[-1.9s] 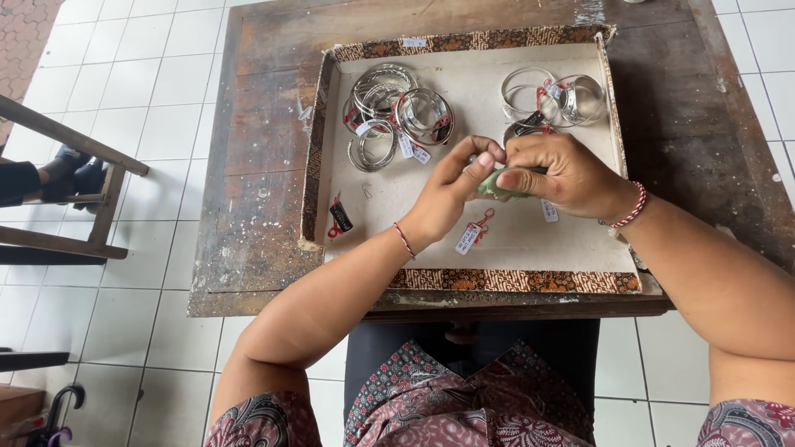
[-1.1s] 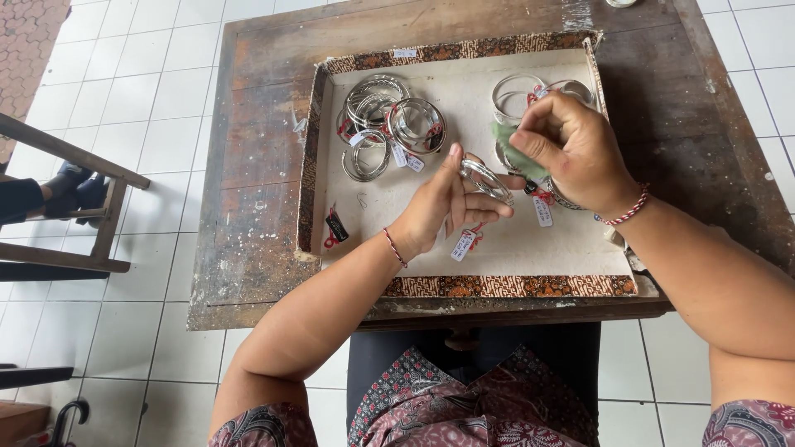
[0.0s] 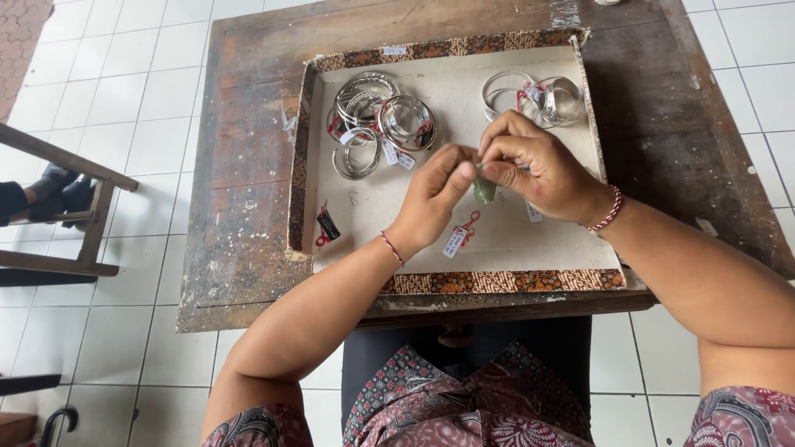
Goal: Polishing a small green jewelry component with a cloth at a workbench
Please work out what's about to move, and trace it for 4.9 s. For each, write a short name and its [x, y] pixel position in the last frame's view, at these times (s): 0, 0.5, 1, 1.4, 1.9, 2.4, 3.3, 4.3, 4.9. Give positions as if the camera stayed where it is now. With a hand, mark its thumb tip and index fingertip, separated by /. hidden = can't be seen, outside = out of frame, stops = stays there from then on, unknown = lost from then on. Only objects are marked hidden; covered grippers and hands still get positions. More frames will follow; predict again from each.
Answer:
small green polishing cloth: [483, 186] [484, 184] [487, 183] [483, 165] [490, 157] [492, 163] [501, 180] [485, 186] [484, 177]
left hand: [473, 164]/[476, 173] [463, 159]/[473, 180] [471, 164]/[472, 186] [455, 151]/[482, 150] [461, 154]/[473, 184] [467, 159]/[471, 186] [472, 163]/[469, 191] [445, 148]/[450, 173] [441, 146]/[466, 141]
right hand: [482, 167]/[486, 178] [480, 170]/[485, 186] [485, 171]/[492, 179] [489, 167]/[486, 153] [493, 148]/[499, 147] [490, 158]/[498, 168] [496, 175]/[492, 181] [481, 186]/[485, 188] [490, 178]/[487, 173]

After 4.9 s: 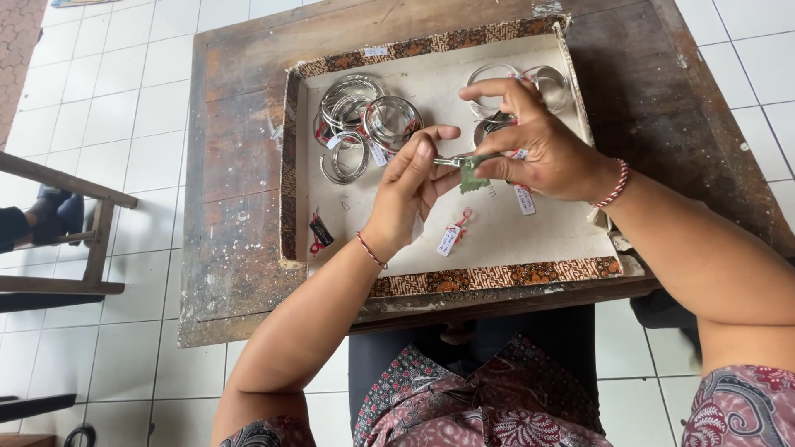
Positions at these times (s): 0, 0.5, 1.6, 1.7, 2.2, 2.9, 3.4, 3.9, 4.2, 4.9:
silver multi-band bangle: [456, 161] [452, 163] [461, 168] [456, 164] [457, 163] [460, 164] [466, 167] [462, 181] [465, 183] [462, 167]
left hand: [427, 146]/[453, 139] [426, 148]/[452, 138] [435, 153]/[462, 157] [425, 145]/[467, 148] [427, 144]/[461, 145] [455, 162]/[455, 175] [458, 165]/[449, 193] [452, 157]/[471, 176] [458, 161]/[475, 175] [446, 155]/[467, 167]
right hand: [478, 176]/[475, 171] [466, 170]/[475, 178] [470, 177]/[483, 186] [478, 168]/[484, 176] [478, 170]/[484, 175] [469, 168]/[480, 173] [470, 176]/[479, 178] [466, 171]/[482, 175] [461, 177]/[478, 172] [475, 163]/[485, 155]

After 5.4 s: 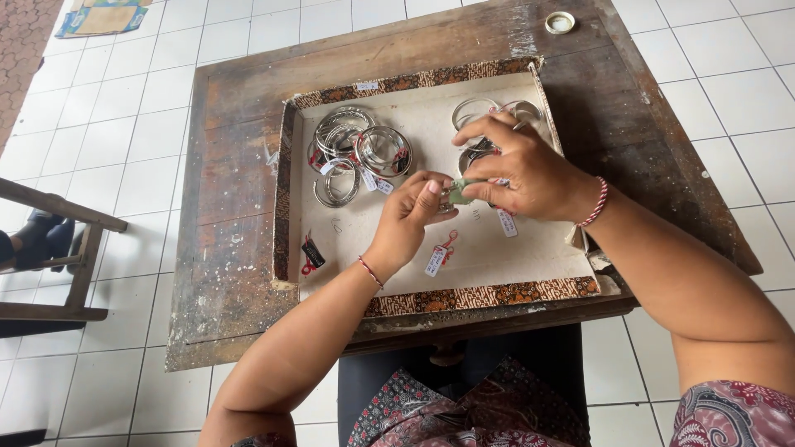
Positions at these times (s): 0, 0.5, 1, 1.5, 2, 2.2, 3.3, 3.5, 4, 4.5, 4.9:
small green polishing cloth: [461, 191] [455, 198] [452, 195] [450, 195] [453, 198] [457, 189] [459, 186] [452, 192] [453, 213] [462, 203] [460, 210]
left hand: [435, 183]/[453, 203] [441, 187]/[450, 214] [437, 183]/[454, 201] [429, 184]/[437, 217] [435, 185]/[439, 220] [428, 177]/[430, 218] [426, 175]/[441, 215] [431, 180]/[431, 216] [450, 191]/[440, 227] stops
right hand: [463, 193]/[472, 186] [453, 200]/[463, 200] [454, 197]/[457, 192] [459, 193]/[456, 189] [461, 199]/[456, 193] [465, 188]/[461, 182] [466, 182]/[462, 176] [460, 193]/[456, 190] [459, 212]/[456, 208] [468, 197]/[470, 201] [463, 201]/[468, 209]

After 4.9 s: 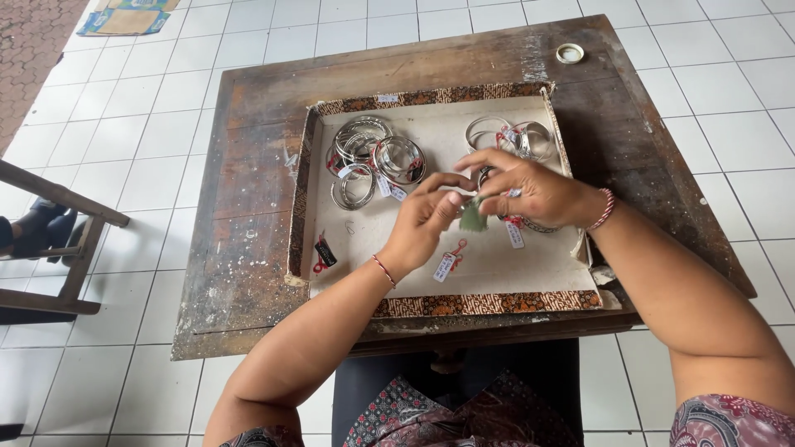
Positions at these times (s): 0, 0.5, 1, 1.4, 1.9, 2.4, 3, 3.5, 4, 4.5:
small green polishing cloth: [472, 216] [473, 204] [469, 201] [475, 186] [472, 178] [472, 173] [480, 179] [474, 175] [475, 181] [487, 196]
left hand: [461, 193]/[454, 228] [451, 183]/[449, 222] [434, 179]/[468, 185] [452, 192]/[462, 197] [448, 188]/[458, 195] [450, 185]/[458, 194] [461, 195]/[467, 204] [455, 192]/[464, 197] [454, 196]/[466, 182] [460, 206]/[473, 180]
right hand: [476, 207]/[479, 216] [483, 198]/[483, 203] [484, 197]/[478, 198] [479, 177]/[483, 185] [478, 175]/[477, 176] [475, 176]/[478, 176] [484, 167]/[495, 181] [477, 172]/[482, 183] [481, 177]/[486, 189] [485, 179]/[495, 196]

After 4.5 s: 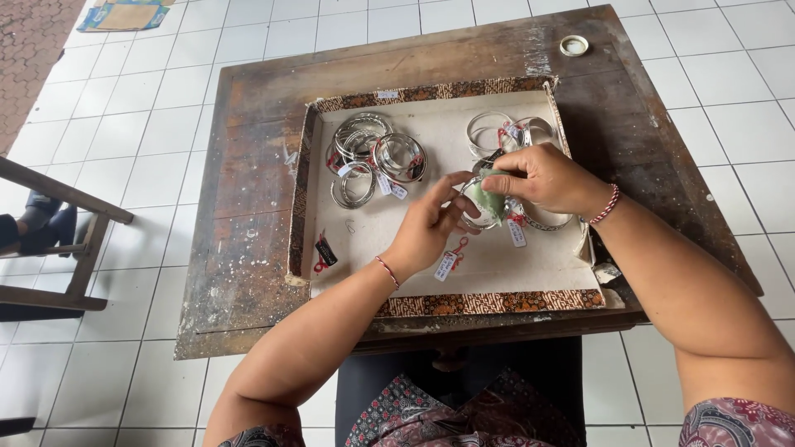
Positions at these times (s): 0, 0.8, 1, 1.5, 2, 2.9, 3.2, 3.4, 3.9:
small green polishing cloth: [488, 195] [486, 188] [476, 179] [478, 183] [480, 190] [472, 169] [479, 181] [485, 191] [484, 194]
silver multi-band bangle: [479, 204] [479, 198] [475, 195] [475, 201] [476, 201] [466, 188] [466, 190] [470, 194] [477, 198]
left hand: [461, 205]/[474, 179] [459, 202]/[470, 176] [454, 198]/[465, 171] [455, 205]/[466, 173] [458, 205]/[474, 171] [445, 189]/[450, 154] [447, 193]/[456, 162] [449, 195]/[461, 166] [453, 199]/[467, 172]
right hand: [486, 178]/[496, 195] [483, 172]/[496, 188] [480, 178]/[482, 186] [482, 185]/[481, 186] [481, 189]/[481, 190] [491, 167]/[491, 182] [483, 169]/[477, 179] [480, 181]/[482, 188] [478, 164]/[480, 192]

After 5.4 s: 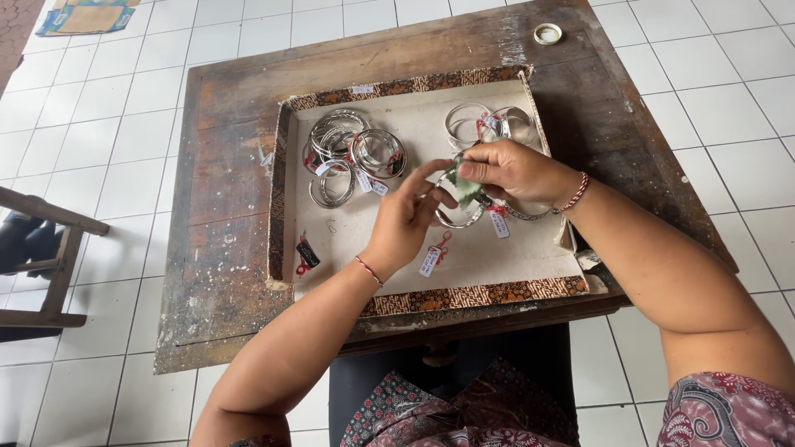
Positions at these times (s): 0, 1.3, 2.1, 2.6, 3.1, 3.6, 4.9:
small green polishing cloth: [465, 183] [456, 178] [454, 177] [450, 181] [447, 179] [446, 179] [458, 197]
silver multi-band bangle: [457, 201] [453, 186] [454, 195] [461, 201] [461, 200] [454, 207] [450, 216]
left hand: [438, 194]/[447, 162] [467, 215]/[445, 145] [462, 209]/[441, 156] [466, 220]/[452, 178] [465, 216]/[458, 195] [462, 204]/[469, 188] [449, 201]/[470, 196]
right hand: [463, 166]/[464, 184] [461, 156]/[463, 174] [460, 170]/[461, 179] [451, 179]/[451, 173] [452, 176]/[451, 174] [451, 188]/[447, 180] [458, 192]/[458, 191]

